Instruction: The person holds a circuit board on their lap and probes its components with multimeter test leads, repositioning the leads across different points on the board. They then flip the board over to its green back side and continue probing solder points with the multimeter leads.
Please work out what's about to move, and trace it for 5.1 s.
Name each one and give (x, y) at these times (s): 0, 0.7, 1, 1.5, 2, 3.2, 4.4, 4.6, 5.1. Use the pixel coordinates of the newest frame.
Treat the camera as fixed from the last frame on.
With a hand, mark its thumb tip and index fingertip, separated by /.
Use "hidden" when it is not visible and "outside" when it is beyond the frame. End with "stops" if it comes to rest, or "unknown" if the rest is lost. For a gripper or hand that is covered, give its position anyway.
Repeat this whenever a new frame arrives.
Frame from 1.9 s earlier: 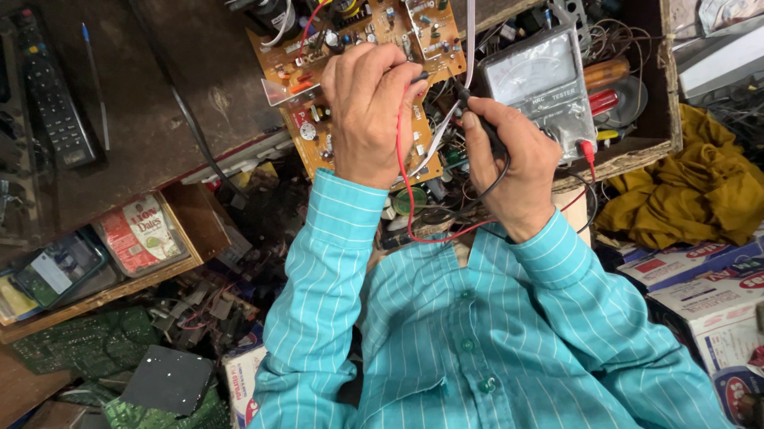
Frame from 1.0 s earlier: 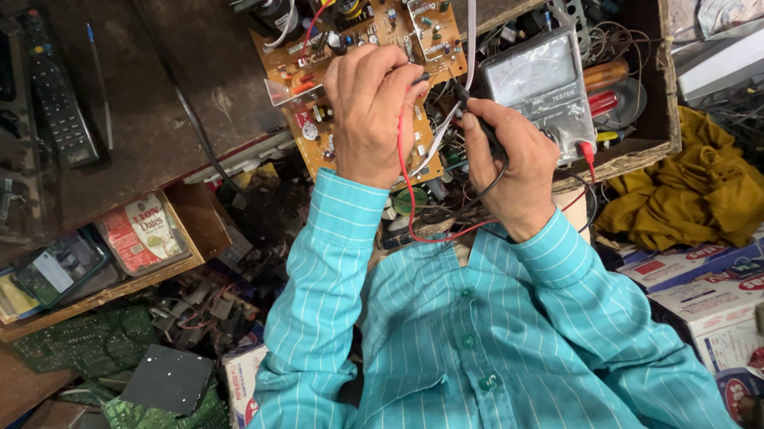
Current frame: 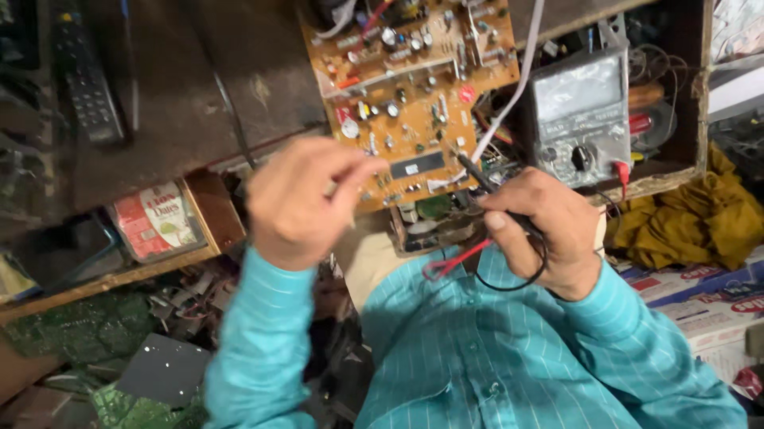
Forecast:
orange-brown circuit board: (406, 66) (406, 66) (406, 66) (406, 66) (406, 66) (437, 39) (426, 30) (427, 31) (423, 41)
test probe with red lead: (507, 229) (530, 196) (736, 170) (626, 183) (529, 190) (550, 91) (491, 80) (482, 74) (469, 71)
test probe with black lead: (486, 184) (462, 177) (359, 161) (390, 238) (302, 135) (328, 74) (390, 63) (410, 70) (409, 68)
left hand: (383, 159)/(357, 156) (432, 190)/(443, 166) (391, 145)/(386, 121) (421, 212)/(417, 188) (327, 122)/(314, 105) (356, 72)/(352, 55) (419, 56)/(398, 29) (432, 63)/(415, 33) (432, 59)/(417, 33)
right hand: (489, 208)/(490, 199) (480, 251)/(473, 187) (679, 129)/(707, 116) (661, 181)/(613, 166) (516, 196)/(546, 177) (546, 97)/(546, 84) (488, 93)/(505, 77) (482, 89)/(496, 74) (461, 92)/(471, 71)

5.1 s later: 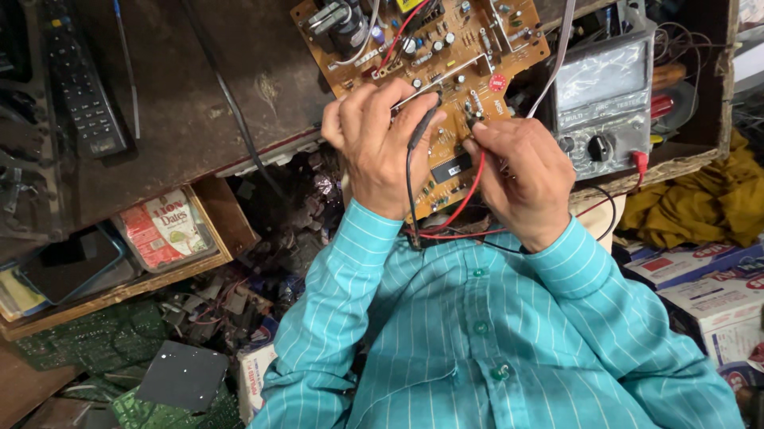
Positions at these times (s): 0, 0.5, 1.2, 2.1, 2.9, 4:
test probe with red lead: (480, 126) (463, 122) (459, 119) (472, 144) (473, 154) (468, 150)
test probe with black lead: (423, 125) (420, 129) (417, 131) (430, 142) (446, 147) (444, 147)
left hand: (443, 115)/(430, 96) (443, 117)/(430, 98) (438, 122)/(429, 103) (454, 136)/(444, 118) (465, 144)/(457, 122) (462, 144)/(454, 125)
right hand: (471, 143)/(482, 129) (459, 137)/(466, 122) (454, 137)/(460, 120) (463, 156)/(474, 149) (462, 170)/(475, 162) (461, 166)/(472, 151)

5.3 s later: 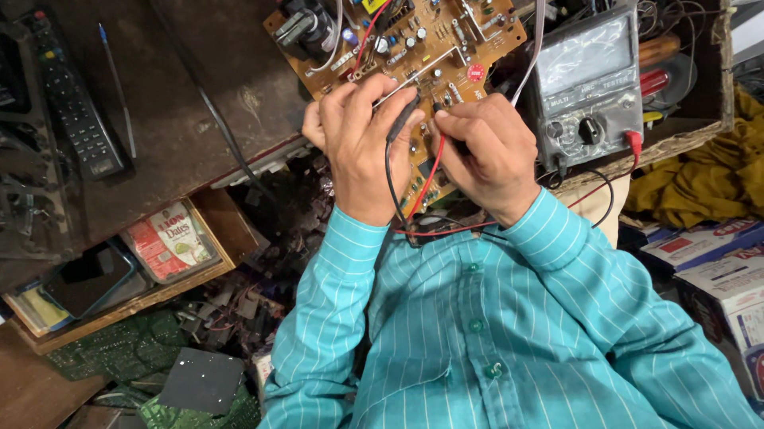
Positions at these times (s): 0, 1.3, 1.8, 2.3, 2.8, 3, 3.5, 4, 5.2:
test probe with red lead: (439, 114) (439, 113) (445, 122) (506, 98) (516, 82) (505, 86) (503, 81) (498, 77) (495, 73)
test probe with black lead: (403, 117) (404, 123) (403, 127) (422, 89) (451, 30) (430, 27) (443, 30) (439, 39) (437, 41)
left hand: (421, 114)/(411, 90) (425, 120)/(412, 95) (425, 124)/(412, 104) (440, 72)/(434, 47) (467, 27)/(458, 7) (458, 25)/(449, 17) (464, 29)/(455, 15) (460, 34)/(452, 23) (455, 40)/(450, 26)
right hand: (434, 128)/(444, 119) (435, 128)/(441, 115) (438, 131)/(449, 125) (493, 128)/(505, 114) (509, 105)/(522, 94) (502, 108)/(515, 97) (500, 103)/(513, 91) (497, 98)/(509, 87) (493, 95)/(502, 84)

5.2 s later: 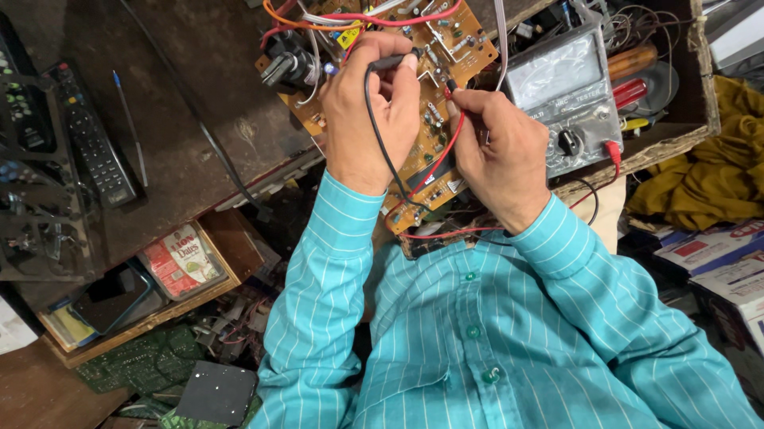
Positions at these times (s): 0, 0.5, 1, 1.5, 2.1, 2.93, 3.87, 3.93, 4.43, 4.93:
orange-brown circuit board: (387, 92) (387, 92) (387, 92) (387, 92) (387, 92) (387, 92) (397, 94) (400, 95) (409, 91) (452, 79)
test probe with red lead: (452, 87) (455, 93) (513, 155) (558, 229) (573, 198) hidden hidden hidden hidden hidden
test probe with black lead: (392, 61) (394, 61) (424, 171) (551, 251) (590, 234) hidden hidden hidden hidden hidden
left hand: (409, 59)/(402, 47) (410, 58)/(404, 48) (437, 160)/(428, 150) (570, 279)/(591, 259) (635, 324)/(672, 317) (342, 199)/(327, 183) (312, 148)/(294, 126) (317, 149)/(296, 127) (333, 149)/(300, 122) (400, 173)/(350, 143)
right hand: (454, 108)/(460, 97) (455, 112)/(461, 104) (515, 186)/(508, 168) (579, 209)/(535, 207) (596, 202)/(571, 195) (640, 125)/(741, 4) unknown

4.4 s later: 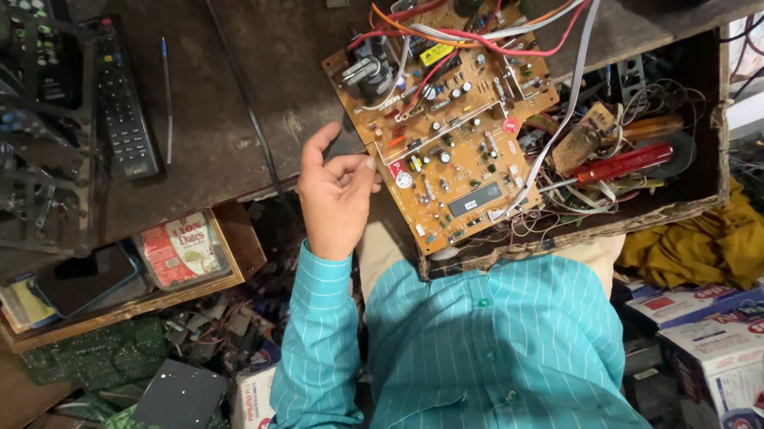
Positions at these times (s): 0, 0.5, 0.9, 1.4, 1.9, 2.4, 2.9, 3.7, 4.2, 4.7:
orange-brown circuit board: (444, 117) (490, 115) (516, 118) (502, 118) (516, 134) (501, 158) (491, 187) (513, 200) (508, 190) (508, 199)
left hand: (369, 162)/(339, 128) (434, 198)/(385, 158) (490, 214)/(454, 176) (376, 187)/(359, 162) (414, 97)/(412, 69) (449, 126)/(462, 119) (469, 146)/(473, 127) (465, 159)/(464, 149) (460, 160)/(466, 151) (457, 169)/(466, 139)

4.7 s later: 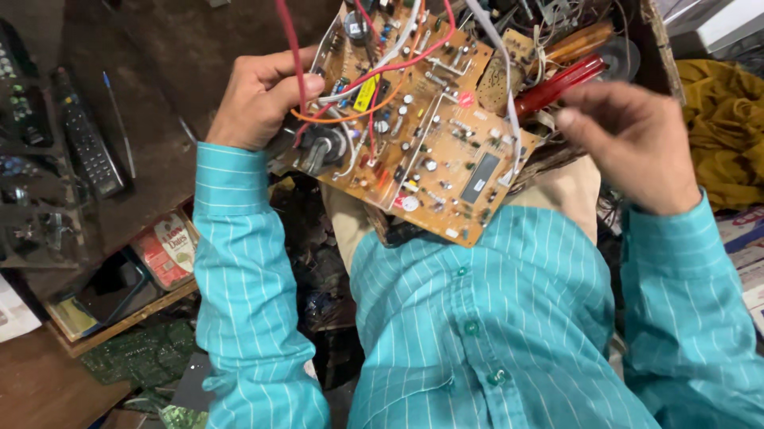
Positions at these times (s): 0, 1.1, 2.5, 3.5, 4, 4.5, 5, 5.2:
orange-brown circuit board: (412, 117) (399, 122) (395, 125) (396, 128) (469, 90) (476, 92) (419, 181) (410, 182)
left hand: (314, 85)/(329, 57) (315, 80)/(330, 40) (311, 82)/(327, 44) (307, 90)/(324, 57) (357, 94)/(351, 56) (362, 93)/(355, 67) (299, 143)/(315, 146) (285, 149)/(304, 152)
right hand: (563, 124)/(563, 105) (471, 72)/(480, 52) (506, 54)/(493, 38) (519, 194)/(507, 177) (619, 92)/(610, 67) (620, 82)/(629, 54) (556, 143)/(569, 140) (547, 150)/(557, 146)

